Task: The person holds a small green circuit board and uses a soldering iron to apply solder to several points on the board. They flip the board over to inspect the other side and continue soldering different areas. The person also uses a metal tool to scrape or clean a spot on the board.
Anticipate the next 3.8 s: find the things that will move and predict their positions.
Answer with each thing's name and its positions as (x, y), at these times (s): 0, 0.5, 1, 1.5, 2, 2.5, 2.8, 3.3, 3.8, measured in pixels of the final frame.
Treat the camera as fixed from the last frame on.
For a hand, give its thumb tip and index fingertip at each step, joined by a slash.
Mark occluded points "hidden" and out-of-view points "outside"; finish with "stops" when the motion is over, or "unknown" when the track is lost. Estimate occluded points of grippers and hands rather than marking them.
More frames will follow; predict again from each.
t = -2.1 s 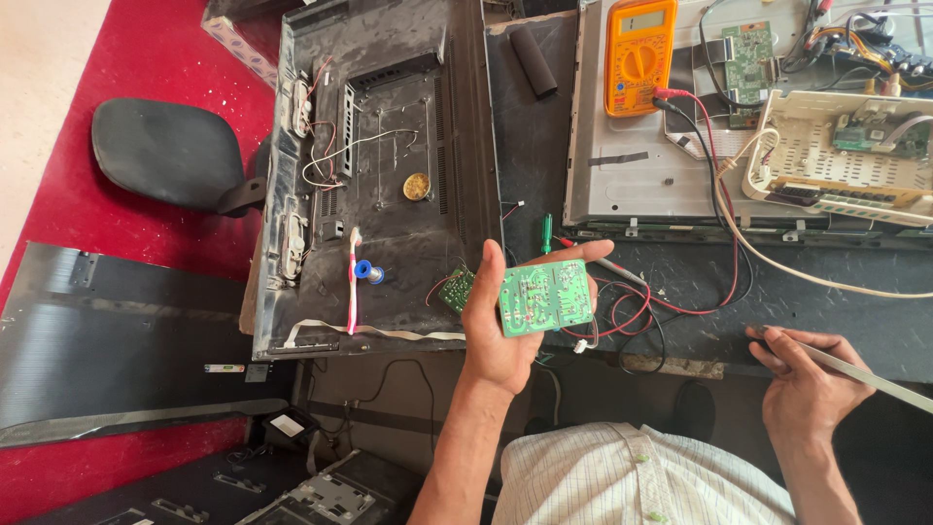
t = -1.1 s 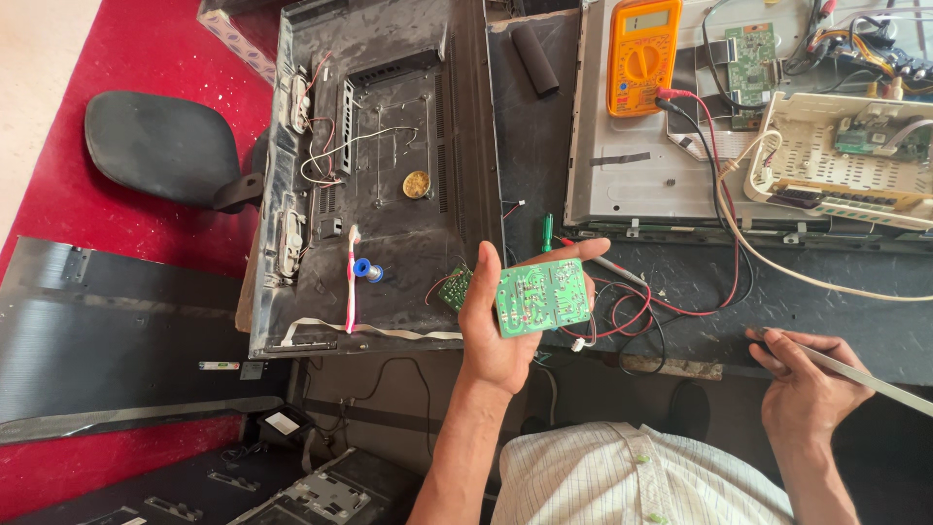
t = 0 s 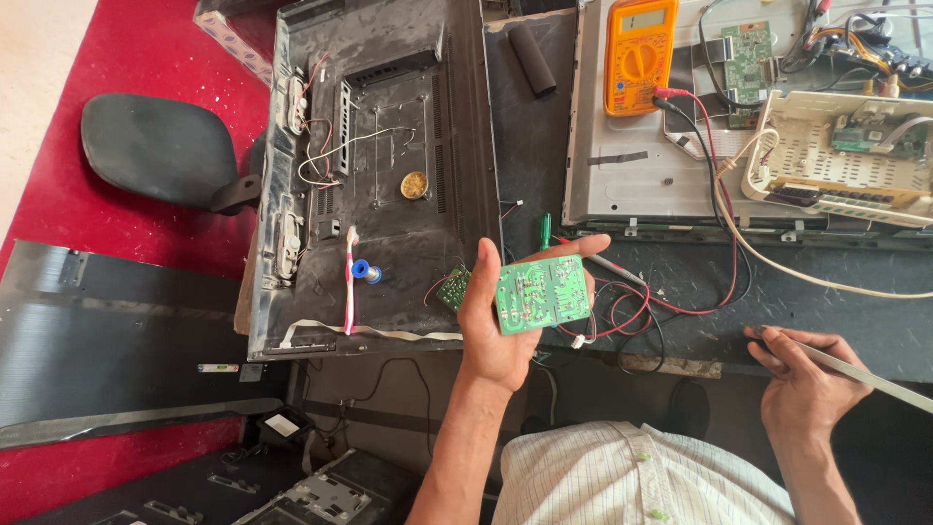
small light green circuit board with white connector: (542, 293) (533, 285) (452, 265) (420, 263) (440, 257) (440, 250) (432, 246) (422, 251) (417, 235)
long flat metal scraping tool: (853, 372) (863, 351) (835, 337) (509, 374) (483, 328) (481, 319) (463, 311) (452, 314) (731, 309)
left hand: (475, 241)/(588, 243) (462, 235)/(580, 235) (386, 226)/(503, 213) (362, 222)/(470, 218) (381, 217)/(492, 210) (379, 208)/(488, 198) (373, 204)/(479, 198) (364, 209)/(466, 205) (398, 265)/(414, 200)
right hand: (778, 325)/(785, 335) (786, 327)/(789, 330) (801, 322)/(801, 320) (494, 324)/(500, 318) (458, 277)/(453, 260) (458, 269)/(449, 252) (441, 266)/(431, 249) (434, 270)/(427, 255) (706, 345)/(720, 328)

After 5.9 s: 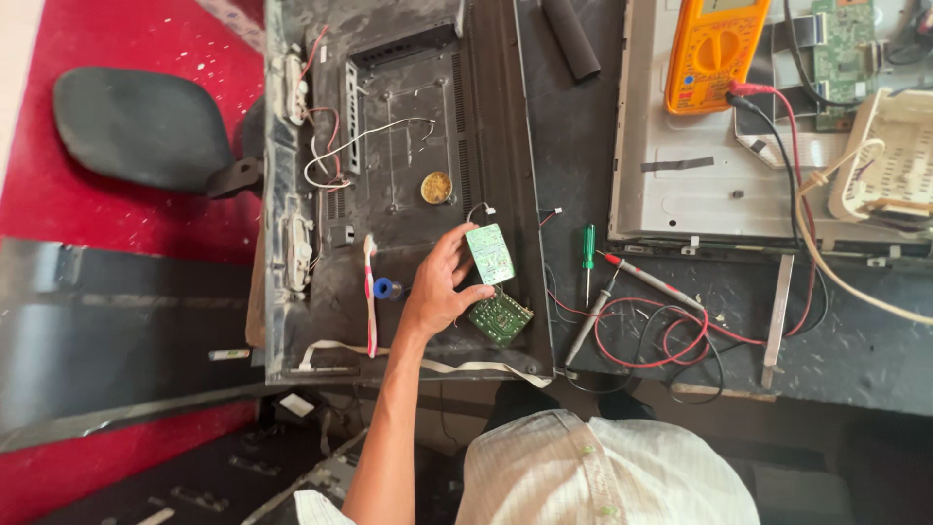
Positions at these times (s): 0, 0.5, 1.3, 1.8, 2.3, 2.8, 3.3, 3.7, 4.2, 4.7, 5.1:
small light green circuit board with white connector: (490, 254) (469, 257) (443, 269) (470, 265) (466, 263) (490, 300) (479, 319) (476, 310) (496, 259) stops
yellow soldering iron: hidden hidden hidden (673, 308) (663, 307) (592, 262) (603, 290) (603, 301) (643, 329) (670, 339) (677, 331)
left hand: (493, 295)/(475, 225) (464, 306)/(459, 221) (438, 325)/(424, 219) (423, 255)/(474, 264) (421, 251)/(484, 280) (460, 289)/(504, 298) (456, 382)/(458, 277) (463, 370)/(451, 269) (487, 298)/(491, 232) (486, 293)/(474, 212) (476, 310)/(472, 300)
right hand: outside/(921, 340) (863, 407)/(860, 386) (840, 423)/(837, 374) (613, 352)/(671, 340) (593, 354)/(661, 345) (503, 325)/(574, 297) (514, 334)/(574, 334) (522, 335)/(574, 344) (558, 358)/(620, 368) (575, 366)/(646, 376) (588, 361)/(660, 365)

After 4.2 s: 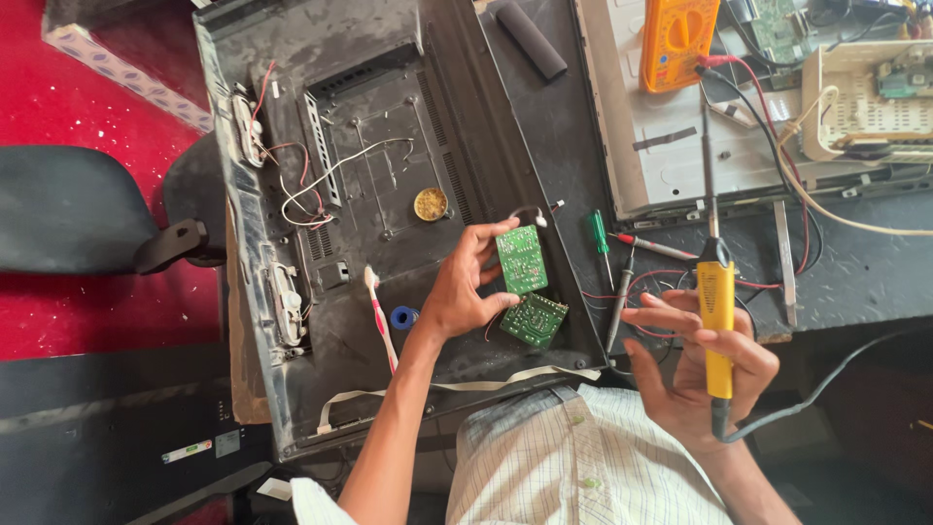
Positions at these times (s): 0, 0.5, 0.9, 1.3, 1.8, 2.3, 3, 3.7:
yellow soldering iron: (716, 284) (740, 288) (742, 280) (750, 287) (749, 289) (744, 294) (670, 321) (650, 311)
left hand: (518, 301)/(510, 232) (515, 297)/(488, 217) (510, 316)/(504, 307) (484, 327)/(501, 316) (499, 325)/(506, 313) (524, 275)/(523, 263) (520, 269)/(519, 263) (516, 265)/(514, 263)
right hand: (625, 339)/(712, 325) (642, 342)/(732, 329) (651, 335)/(741, 315) (661, 340)/(750, 323) (662, 344)/(746, 329) (682, 348)/(744, 330) (724, 341)/(691, 312) (691, 317)/(658, 300)

